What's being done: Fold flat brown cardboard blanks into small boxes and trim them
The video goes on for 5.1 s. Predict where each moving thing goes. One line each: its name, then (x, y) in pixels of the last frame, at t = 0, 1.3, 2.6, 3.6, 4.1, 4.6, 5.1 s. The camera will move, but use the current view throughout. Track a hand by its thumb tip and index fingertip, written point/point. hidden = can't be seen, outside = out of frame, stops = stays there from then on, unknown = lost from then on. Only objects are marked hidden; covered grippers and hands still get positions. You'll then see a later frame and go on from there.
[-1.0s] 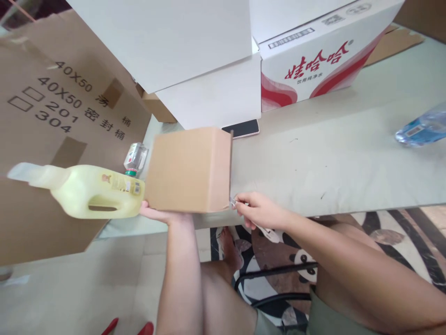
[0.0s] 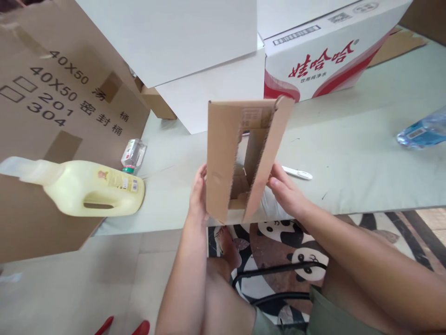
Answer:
brown cardboard box blank: (244, 158) (221, 150) (227, 157) stops
right hand: (270, 177)/(256, 154) (264, 172)/(268, 158) (266, 173)/(264, 173) stops

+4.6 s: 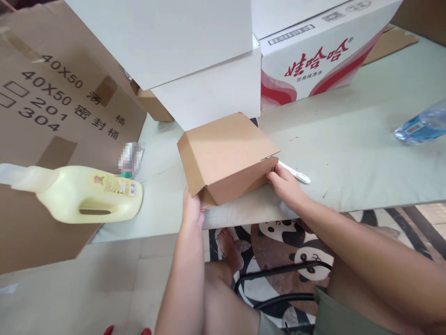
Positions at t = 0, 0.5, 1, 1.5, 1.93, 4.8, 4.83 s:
brown cardboard box blank: (227, 159) (227, 159) (227, 158) (227, 159) (227, 159) (221, 186) (221, 186)
left hand: (202, 176)/(204, 173) (202, 176)/(204, 173) (202, 176)/(203, 173) (201, 176)/(203, 173) (201, 176)/(203, 173) (173, 179)/(180, 180) (173, 178)/(181, 180)
right hand: (268, 174)/(265, 173) (268, 174)/(265, 172) (268, 174)/(265, 173) (268, 174)/(265, 173) (268, 173)/(265, 173) (278, 165)/(281, 167) (277, 165)/(281, 167)

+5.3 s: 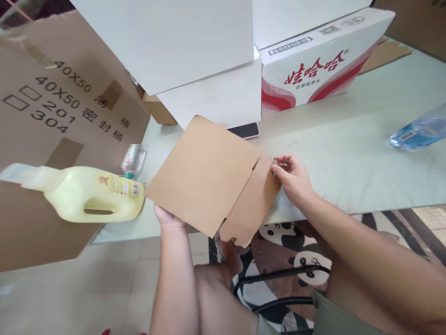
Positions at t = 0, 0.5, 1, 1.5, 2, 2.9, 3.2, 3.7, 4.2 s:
brown cardboard box blank: (213, 181) (215, 189) (216, 171) (215, 173) (216, 175) (217, 178) (217, 180) stops
left hand: (158, 185)/(168, 179) (157, 201)/(159, 196) (180, 181)/(182, 175) (179, 181)/(183, 176) (181, 181)/(184, 178) (182, 181)/(185, 176) (181, 182)/(184, 176) (182, 183)/(184, 179) (181, 184)/(183, 180)
right hand: (271, 166)/(276, 162) (274, 164)/(284, 163) (273, 160)/(278, 158) (258, 174)/(261, 178) (255, 175)/(255, 182) (260, 169)/(263, 167) (261, 170)/(264, 166) (258, 173)/(259, 174) (258, 173)/(258, 172)

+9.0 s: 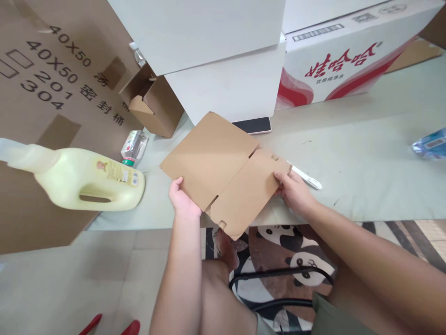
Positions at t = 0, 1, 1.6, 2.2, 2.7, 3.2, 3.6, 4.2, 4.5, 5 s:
brown cardboard box blank: (224, 174) (226, 173) (225, 173) (226, 175) (238, 171) (249, 163) (247, 161) (244, 162) (241, 160) (234, 154)
left hand: (183, 178)/(188, 172) (185, 177)/(189, 171) (185, 177)/(189, 171) (186, 177)/(189, 172) (195, 174)/(197, 171) (236, 179)/(228, 165) (248, 197)/(232, 167) (244, 209)/(242, 174) (240, 203)/(242, 174) (225, 192)/(229, 174)
right hand: (272, 172)/(273, 174) (273, 171)/(274, 174) (273, 171)/(273, 174) (272, 170)/(273, 173) (286, 164)/(285, 167) (283, 165)/(283, 168) (280, 166)/(279, 169) (279, 167)/(277, 169) (273, 169)/(273, 177) (279, 164)/(271, 175)

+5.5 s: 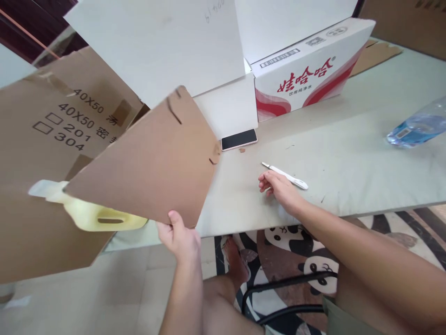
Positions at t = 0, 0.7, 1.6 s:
brown cardboard box blank: (157, 166) (238, 168) (259, 207)
white utility knife: (285, 176) (286, 173) (276, 173)
left hand: (173, 209)/(166, 197) (243, 206)/(251, 217) (216, 192)/(212, 189)
right hand: (262, 175)/(260, 181) (285, 173)/(283, 172) (276, 174)/(274, 174)

